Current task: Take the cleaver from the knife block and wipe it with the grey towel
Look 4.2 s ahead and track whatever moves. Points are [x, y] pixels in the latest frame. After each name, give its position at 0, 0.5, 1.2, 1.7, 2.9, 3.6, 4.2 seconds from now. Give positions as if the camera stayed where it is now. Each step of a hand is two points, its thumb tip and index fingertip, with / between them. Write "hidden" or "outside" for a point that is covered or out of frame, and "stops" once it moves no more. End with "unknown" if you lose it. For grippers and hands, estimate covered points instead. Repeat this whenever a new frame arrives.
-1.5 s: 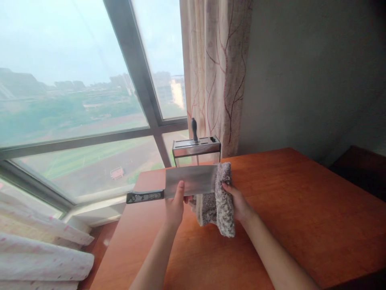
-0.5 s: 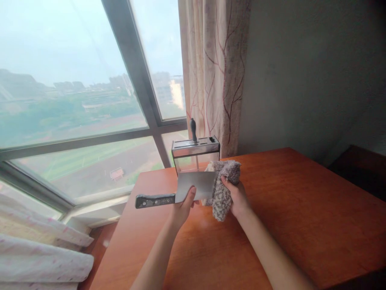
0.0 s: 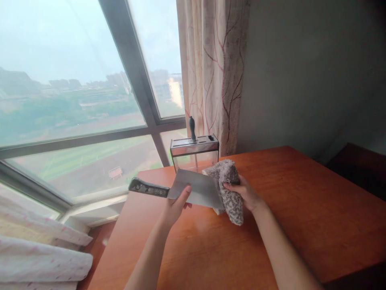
steel cleaver with black handle: [189, 188] [196, 202] [194, 200] [195, 201] [183, 183] [189, 184] [184, 182]
fluffy grey towel: [228, 190] [228, 205] [222, 206] [223, 205] [228, 194] [222, 190] [217, 194]
left hand: [191, 187]/[190, 198] [200, 199]/[197, 208] [197, 194]/[194, 200] [198, 196]/[192, 205] [179, 182]/[177, 194] [192, 185]/[192, 198] [184, 182]/[184, 190]
right hand: [224, 186]/[221, 179] [217, 205]/[212, 192] [209, 201]/[207, 191] [211, 198]/[209, 189] [231, 175]/[216, 180] [223, 177]/[221, 175] [217, 181]/[214, 180]

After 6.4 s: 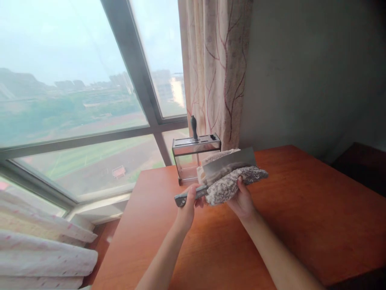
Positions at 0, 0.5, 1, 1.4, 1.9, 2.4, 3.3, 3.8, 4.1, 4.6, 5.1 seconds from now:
steel cleaver with black handle: [220, 168] [215, 167] [218, 171] [218, 166] [211, 172] [217, 167] [210, 170] [219, 165] [216, 166] [184, 183] [190, 178]
fluffy grey towel: [230, 182] [223, 183] [235, 179] [224, 182] [237, 175] [220, 185] [237, 174] [220, 183] [232, 177] [216, 201] [225, 188]
left hand: [193, 188]/[204, 194] [190, 187]/[198, 199] [187, 187]/[197, 199] [194, 187]/[198, 201] [182, 184]/[191, 184] [192, 186]/[199, 185] [184, 182]/[193, 182] [195, 188]/[201, 185] [189, 185]/[197, 183] [152, 178]/[159, 184] [162, 180]/[166, 184]
right hand: [238, 176]/[232, 171] [226, 177]/[225, 173] [237, 177]/[235, 171] [225, 178]/[223, 173] [242, 169]/[240, 164] [222, 180]/[216, 176] [241, 168]/[238, 164] [220, 182]/[220, 176] [232, 173]/[233, 170] [212, 200]/[210, 183] [221, 182]/[222, 174]

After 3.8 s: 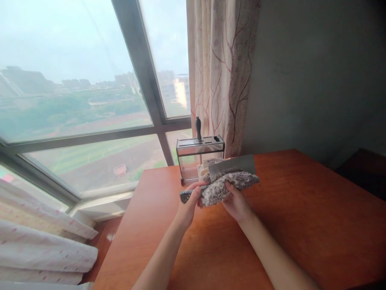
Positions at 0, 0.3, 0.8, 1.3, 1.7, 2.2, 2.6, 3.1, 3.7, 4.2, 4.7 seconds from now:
steel cleaver with black handle: [224, 167] [220, 168] [188, 183] [194, 178] [198, 177] [217, 167] [225, 169] [222, 169] [220, 167] [209, 168] [218, 168]
fluffy grey towel: [224, 184] [236, 179] [220, 202] [229, 189] [235, 183] [230, 182] [226, 184] [235, 180] [226, 183] [244, 174] [230, 182]
left hand: [199, 188]/[205, 186] [194, 185]/[201, 183] [157, 177]/[164, 183] [167, 179]/[171, 183] [166, 177]/[175, 181] [190, 183]/[199, 184] [198, 188]/[205, 186] [196, 186]/[204, 186] [197, 186]/[203, 188] [182, 179]/[191, 177] [194, 183]/[202, 181]
right hand: [224, 183]/[224, 178] [236, 175]/[237, 171] [216, 201]/[214, 184] [226, 183]/[226, 175] [235, 174]/[234, 167] [232, 181]/[231, 175] [228, 180]/[227, 175] [240, 176]/[237, 169] [225, 180]/[226, 176] [265, 171]/[251, 164] [235, 185]/[234, 174]

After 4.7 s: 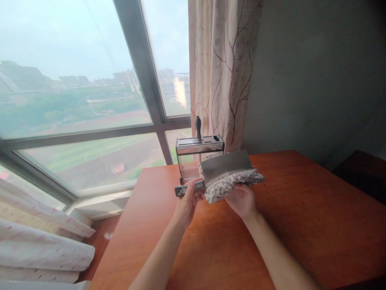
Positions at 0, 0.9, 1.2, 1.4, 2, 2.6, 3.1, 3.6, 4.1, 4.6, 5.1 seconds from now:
steel cleaver with black handle: [218, 168] [219, 169] [212, 168] [214, 166] [221, 171] [212, 164] [216, 168] [217, 170] [224, 173] [218, 172] [213, 169]
fluffy grey towel: [230, 181] [226, 182] [227, 185] [226, 186] [226, 188] [240, 177] [223, 188] [222, 188] [229, 189] [223, 188] [256, 165]
left hand: [194, 182]/[201, 180] [200, 187]/[203, 183] [189, 181]/[196, 178] [187, 180]/[195, 178] [190, 180]/[196, 180] [186, 178]/[190, 177] [191, 182]/[198, 181] [191, 183]/[199, 182] [197, 186]/[204, 184] [190, 183]/[197, 181] [185, 181]/[192, 179]
right hand: [234, 184]/[234, 174] [240, 172]/[234, 168] [234, 183]/[233, 174] [230, 184]/[227, 179] [230, 187]/[230, 174] [244, 182]/[244, 169] [230, 181]/[225, 179] [232, 182]/[227, 174] [236, 186]/[237, 183] [236, 187]/[234, 177] [258, 172]/[256, 167]

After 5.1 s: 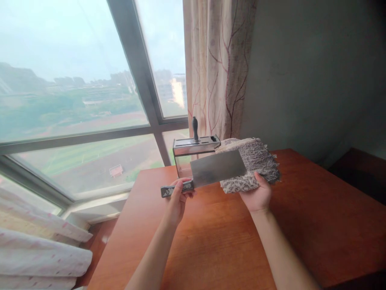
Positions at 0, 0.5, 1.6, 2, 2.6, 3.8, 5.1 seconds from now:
steel cleaver with black handle: [209, 169] [210, 172] [212, 174] [207, 167] [209, 170] [214, 173] [196, 185]
fluffy grey towel: [252, 164] [237, 163] [251, 169] [236, 167] [229, 169] [241, 172] [215, 180]
left hand: [182, 182]/[189, 180] [188, 183]/[194, 180] [191, 186]/[196, 182] [188, 182]/[192, 178] [193, 187]/[198, 181] [196, 190]/[200, 182] [192, 185]/[195, 179]
right hand: [254, 172]/[252, 166] [237, 176]/[240, 162] [253, 169]/[252, 165] [226, 184]/[231, 169] [218, 186]/[223, 167] [228, 178]/[236, 164] [206, 202]/[203, 181]

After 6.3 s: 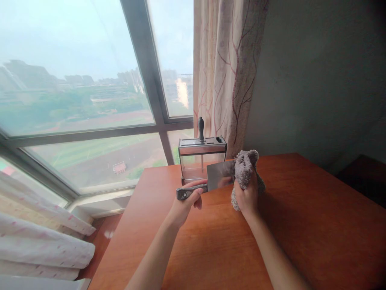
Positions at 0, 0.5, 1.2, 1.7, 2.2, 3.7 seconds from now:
steel cleaver with black handle: [218, 175] [200, 186] [216, 171] [225, 156] [219, 172] [222, 169]
fluffy grey towel: [246, 176] [224, 179] [243, 169] [217, 181] hidden [236, 191]
left hand: [201, 189]/[205, 180] [202, 187]/[205, 181] [198, 186]/[202, 177] [192, 182]/[198, 176] [200, 188]/[205, 179] [198, 184]/[200, 200]
right hand: [237, 178]/[246, 163] [211, 197]/[216, 176] [229, 184]/[237, 166] [205, 209]/[206, 181] unknown

